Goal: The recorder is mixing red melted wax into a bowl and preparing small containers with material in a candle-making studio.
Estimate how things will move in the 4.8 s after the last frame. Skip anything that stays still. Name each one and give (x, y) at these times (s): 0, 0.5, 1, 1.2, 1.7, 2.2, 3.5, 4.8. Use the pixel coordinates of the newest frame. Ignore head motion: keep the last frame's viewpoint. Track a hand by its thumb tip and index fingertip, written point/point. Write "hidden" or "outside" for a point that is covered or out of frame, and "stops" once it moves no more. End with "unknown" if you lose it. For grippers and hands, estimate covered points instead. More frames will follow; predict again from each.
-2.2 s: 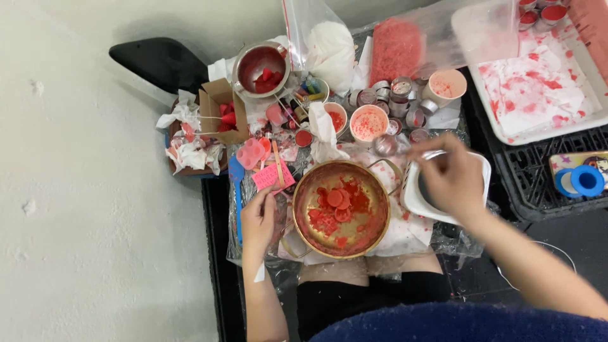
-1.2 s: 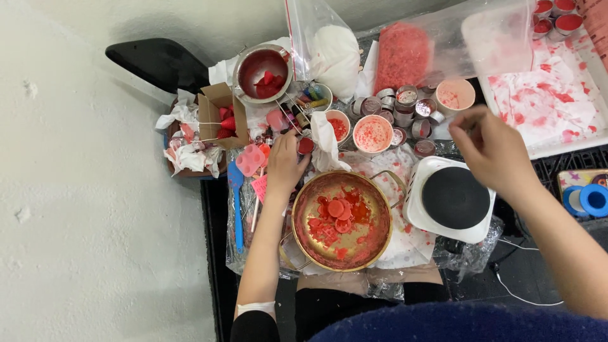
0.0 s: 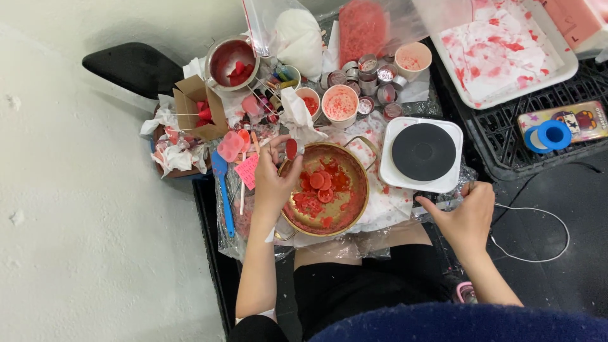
red tealight in metal cup: (294, 149) (318, 175) (312, 184) (310, 187) (296, 182) (306, 183) (315, 189) (424, 163)
metal tweezers: (448, 203) (397, 196) (358, 170) (353, 173) (347, 176) (341, 179) (357, 172) (437, 155)
left hand: (300, 158)/(281, 151) (321, 185)/(295, 176) (325, 197)/(294, 186) (320, 201)/(297, 183) (299, 193)/(278, 193) (306, 194)/(288, 194) (315, 201)/(288, 201) (291, 184)/(286, 192)
right hand: (420, 200)/(465, 196) (382, 205)/(407, 202) (329, 188)/(352, 185) (328, 190)/(354, 188) (325, 193)/(341, 190) (315, 196)/(336, 182) (332, 194)/(356, 186) (421, 177)/(431, 150)

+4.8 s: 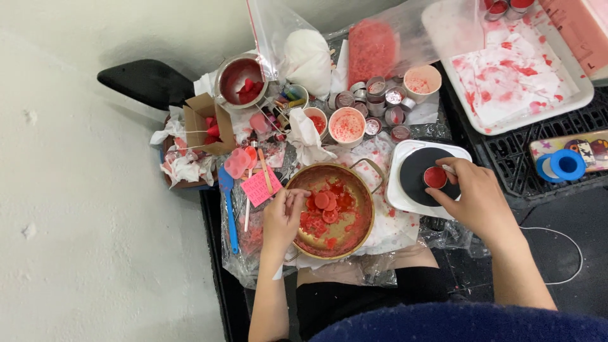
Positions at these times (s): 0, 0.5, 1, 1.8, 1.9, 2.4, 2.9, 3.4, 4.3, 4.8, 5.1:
red tealight in metal cup: hidden hidden hidden hidden hidden hidden hidden hidden (504, 51) (548, 42) (513, 94)
metal tweezers: (448, 169) (473, 177) (440, 125) (428, 126) (428, 126) (441, 112) (507, 77) (478, 7) (536, 30) (587, 24) (528, 72)
left hand: (300, 194)/(295, 201) (332, 187)/(317, 187) (359, 181)/(349, 170) (350, 180)/(345, 160) (350, 179)/(344, 162) (351, 175)/(342, 165) (394, 139)/(392, 132) (443, 93)/(445, 91) (437, 112)/(439, 107) (388, 93)/(385, 84) (413, 135)/(410, 117)
right hand: (431, 191)/(442, 164) (460, 176)/(476, 173) (452, 125)/(454, 121) (444, 119)/(442, 123) (443, 118)/(441, 122) (455, 114)/(455, 110) (507, 92)/(521, 88) (471, 40)/outside (490, 68)/(508, 57) (521, 60)/(538, 39) (497, 103)/(516, 88)

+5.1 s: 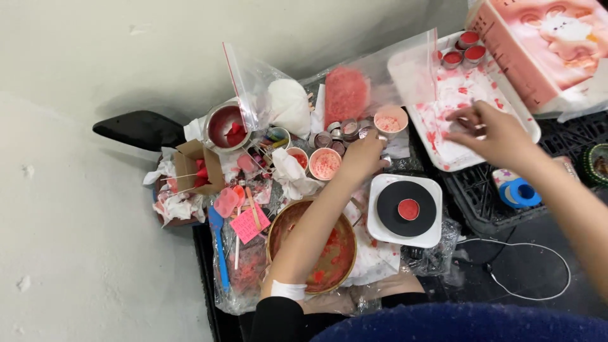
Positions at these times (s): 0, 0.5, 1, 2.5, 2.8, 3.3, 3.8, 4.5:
red tealight in metal cup: (370, 138) (380, 142) (285, 199) (306, 209) (307, 208) (307, 210) (286, 222) (289, 241)
red tealight in metal cup: (461, 128) (439, 132) (331, 184) (253, 195) stops
metal tweezers: (474, 106) hidden hidden (398, 136) (398, 137) (414, 154) (354, 221) (335, 230)
left hand: (385, 162)/(382, 146) (382, 156)/(373, 136) (299, 206)/(280, 183) (316, 221)/(301, 197) (316, 221)/(301, 197) (317, 221)/(301, 198) (297, 230)/(279, 210) (303, 247)/(289, 228)
right hand: (452, 134)/(466, 120) (432, 151)/(443, 131) (324, 205)/(329, 176) (398, 141)/(400, 133) (401, 141)/(402, 132) (420, 154)/(424, 146) (359, 226)/(361, 217) (332, 234)/(334, 224)

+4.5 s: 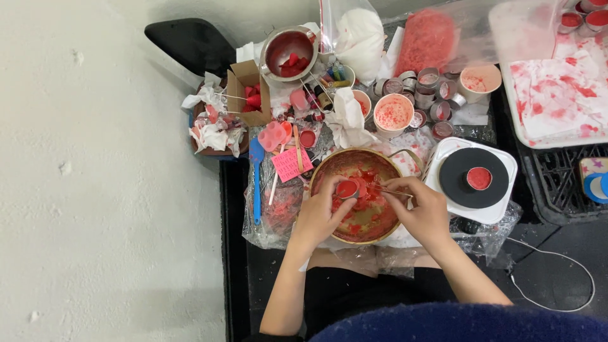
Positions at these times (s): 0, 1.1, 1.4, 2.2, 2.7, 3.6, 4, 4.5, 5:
red tealight in metal cup: (347, 189) (351, 185) (355, 181) (343, 185) (289, 179) (363, 185) (367, 186) (360, 177) (361, 184)
metal tweezers: (391, 192) (383, 184) (384, 192) (361, 192) (335, 183) (295, 171) stops
left hand: (354, 201)/(344, 179) (354, 197)/(344, 175) (335, 190)/(329, 177) (347, 197)/(337, 171) (299, 188)/(274, 168) (342, 189)/(338, 178) (350, 189)/(351, 172) (357, 186)/(357, 175) (357, 188)/(357, 176)
right hand: (385, 196)/(391, 186) (362, 194)/(379, 192) (362, 190)/(387, 197) (350, 194)/(373, 197) (308, 170)/(298, 155) (356, 197)/(364, 176) (365, 199)/(365, 179) (361, 193)/(362, 169) (370, 187)/(367, 173)

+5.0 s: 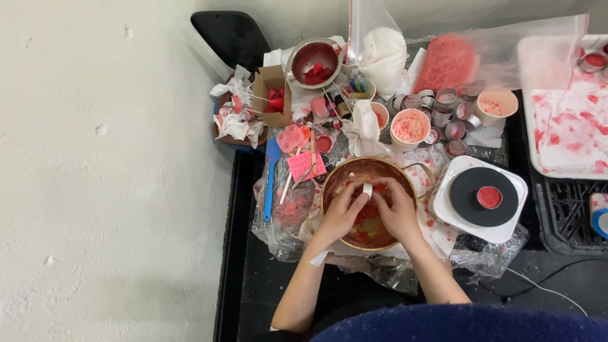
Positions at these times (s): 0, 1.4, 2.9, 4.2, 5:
left hand: (363, 194)/(364, 183) (366, 193)/(361, 169) (366, 196)/(355, 161) (350, 195)/(353, 180) (357, 186)/(358, 172)
right hand: (375, 195)/(374, 181) (385, 184)/(386, 179) (378, 187)/(377, 170) (364, 206)/(359, 180) (378, 186)/(378, 178)

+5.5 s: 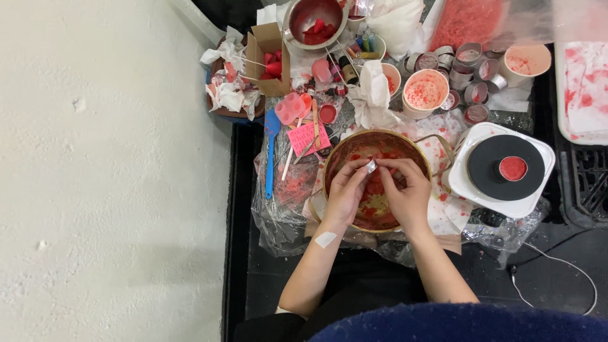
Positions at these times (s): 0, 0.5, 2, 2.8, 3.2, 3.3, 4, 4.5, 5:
red tealight in metal cup: (370, 166) (371, 168) (360, 170) (351, 170) (345, 171) (346, 171) (354, 176) (357, 175) (359, 179)
left hand: (362, 170)/(366, 162) (368, 173)/(370, 164) (348, 166)/(361, 164) (336, 168)/(346, 159) (326, 162)/(356, 158) (326, 162)/(354, 159) (338, 165)/(360, 163) (341, 165)/(364, 162) (346, 167)/(368, 167)
right hand: (382, 170)/(381, 162) (381, 171)/(380, 162) (379, 174)/(378, 166) (372, 176)/(375, 177) (373, 179)/(368, 168) (371, 181)/(366, 171) stops

